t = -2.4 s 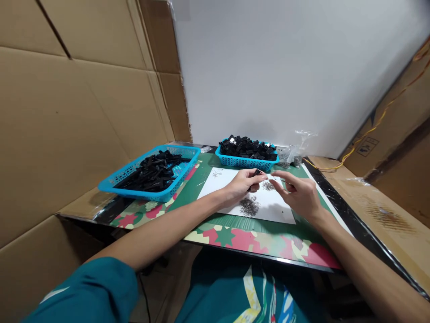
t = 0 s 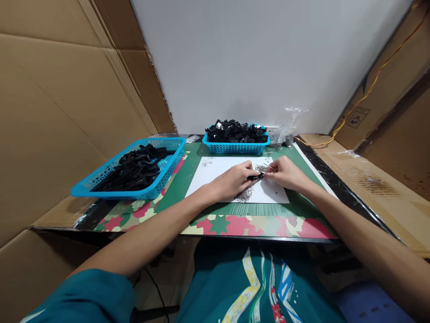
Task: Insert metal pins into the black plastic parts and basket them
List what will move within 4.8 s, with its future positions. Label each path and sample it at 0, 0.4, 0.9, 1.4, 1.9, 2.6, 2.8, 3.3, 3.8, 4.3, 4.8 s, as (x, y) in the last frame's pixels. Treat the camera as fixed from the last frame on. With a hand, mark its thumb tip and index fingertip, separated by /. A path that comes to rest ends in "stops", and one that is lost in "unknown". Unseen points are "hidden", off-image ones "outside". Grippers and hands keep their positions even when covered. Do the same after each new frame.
black plastic hinged part: (255, 177) (256, 178) (255, 178) (254, 177) (255, 177) (254, 177) (254, 177) (255, 177) (254, 177) (249, 160) (239, 158)
thin metal pin tool: hidden hidden hidden hidden hidden hidden hidden (277, 152) (270, 165) (273, 152) hidden
left hand: (258, 181)/(263, 181) (259, 182)/(265, 182) (260, 183)/(265, 182) (259, 181)/(262, 180) (258, 180)/(263, 180) (259, 181)/(263, 180) (259, 180)/(264, 179) (259, 181)/(262, 181) (258, 181)/(264, 180) (251, 164)/(255, 160) (247, 160)/(251, 156)
right hand: (268, 176)/(272, 181) (268, 176)/(271, 181) (268, 176)/(269, 181) (266, 175)/(269, 181) (266, 173)/(268, 179) (266, 174)/(268, 179) (265, 173)/(272, 179) (265, 157)/(268, 162) (258, 164)/(267, 167) (268, 156)/(265, 159) (254, 185)/(255, 188)

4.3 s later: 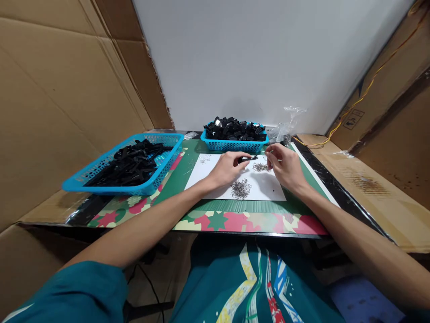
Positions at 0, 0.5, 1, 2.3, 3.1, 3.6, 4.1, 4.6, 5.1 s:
black plastic hinged part: (247, 159) (237, 156) (241, 159) (242, 161) (247, 164) (246, 162) (254, 158) (255, 156) (255, 151)
left hand: (249, 163)/(253, 159) (245, 159)/(249, 154) (246, 164)/(253, 161) (246, 166)/(254, 163) (263, 170)/(261, 171) (261, 164)/(255, 169) (261, 169)/(254, 169) (260, 167)/(258, 167) (253, 159)/(257, 164)
right hand: (266, 155)/(263, 158) (252, 183)/(253, 187) (253, 180)/(255, 184) (252, 184)/(254, 186) (258, 166)/(260, 167) (257, 164)/(256, 164) (256, 166)/(256, 169) (257, 165)/(261, 168) (259, 161)/(263, 163)

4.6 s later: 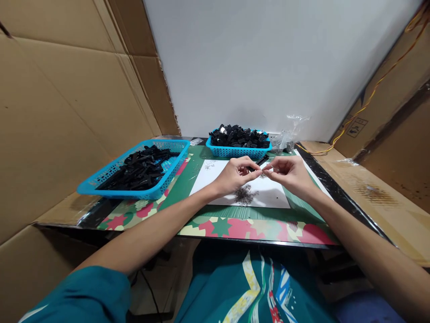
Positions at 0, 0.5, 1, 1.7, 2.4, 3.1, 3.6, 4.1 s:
left hand: (265, 173)/(262, 173) (258, 165)/(262, 170) (264, 175)/(258, 155) (264, 178)/(262, 157) (264, 178)/(265, 161) (263, 174)/(265, 161) (264, 179)/(262, 161) (264, 180)/(267, 166)
right hand: (261, 171)/(266, 174) (264, 167)/(268, 169) (270, 170)/(266, 174) (267, 174)/(264, 178) (263, 176)/(261, 178) (265, 171)/(262, 172) (266, 175)/(264, 178) (264, 177)/(268, 186)

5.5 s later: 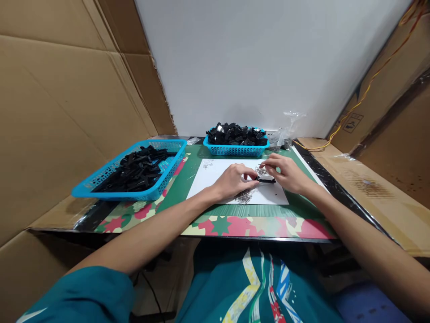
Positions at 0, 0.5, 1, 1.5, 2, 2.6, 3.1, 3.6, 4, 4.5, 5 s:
black plastic hinged part: (265, 179) (264, 180) (262, 180) (236, 152) (244, 123) hidden hidden hidden hidden hidden hidden
black plastic hinged part: hidden hidden hidden hidden hidden hidden hidden (187, 121) (243, 150) (249, 161) (255, 163)
left hand: (259, 183)/(258, 182) (258, 183)/(259, 181) (257, 183)/(260, 182) (246, 154)/(244, 152) (247, 121)/(243, 123) (185, 130)/(183, 132) (174, 157)/(173, 156) (195, 119)/(189, 121) (251, 150)/(244, 151) (257, 162)/(255, 162) (260, 165)/(261, 168)
right hand: (266, 166)/(259, 171) (255, 167)/(261, 171) (256, 170)/(260, 175) (272, 142)/(272, 147) (274, 152)/(271, 154) (281, 152)/(276, 145) (279, 159)/(275, 163) (256, 188)/(255, 189) (258, 181)/(262, 184) (260, 162)/(265, 166) (260, 164)/(266, 166)

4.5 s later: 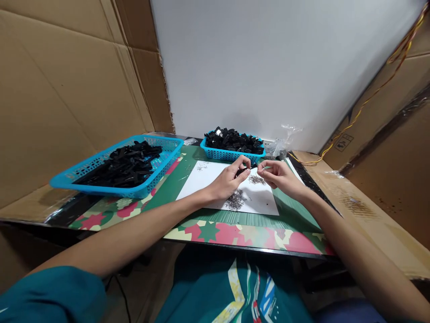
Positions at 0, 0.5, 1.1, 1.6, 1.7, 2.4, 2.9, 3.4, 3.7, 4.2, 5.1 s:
black plastic hinged part: (245, 169) (251, 171) (248, 171) (254, 165) (254, 166) (254, 169) (260, 169) (263, 176) (265, 178) (258, 184) (255, 186)
left hand: (252, 171)/(250, 171) (256, 174)/(256, 177) (255, 172)/(255, 176) (257, 176)/(256, 163) (258, 178)/(256, 163) (256, 180)/(259, 168) (260, 180)/(253, 167) (257, 168)/(255, 172) (257, 177)/(255, 173) (252, 186)/(254, 185) (254, 188)/(254, 188)
right hand: (256, 171)/(260, 175) (255, 173)/(261, 176) (254, 174)/(256, 175) (260, 178)/(262, 182) (260, 181)/(260, 186) (260, 179)/(256, 185) (260, 176)/(257, 181) (259, 175)/(256, 177) (260, 178)/(256, 180) (260, 178)/(255, 180) (249, 175)/(256, 180)

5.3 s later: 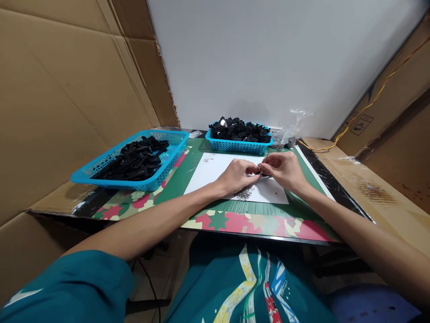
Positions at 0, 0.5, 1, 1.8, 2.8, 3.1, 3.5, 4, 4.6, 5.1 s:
black plastic hinged part: (262, 174) (236, 151) (242, 155) (243, 154) (248, 156) (251, 154) (255, 153) (258, 154) (258, 158) (256, 164)
left hand: (260, 176)/(260, 176) (245, 150)/(240, 150) (247, 153)/(252, 154) (246, 156)/(253, 155) (253, 159)/(254, 164) (253, 160)/(255, 165) (258, 168)/(259, 165) (261, 163)/(260, 166) (261, 165)/(260, 169) (261, 168)/(263, 171)
right hand: (255, 165)/(261, 169) (274, 156)/(273, 163) (264, 172)/(262, 174) (270, 165)/(270, 169) (274, 170)/(275, 172) (274, 170)/(276, 174) (265, 164)/(270, 168) (262, 158)/(266, 163) (262, 158)/(262, 162) (260, 161)/(256, 166)

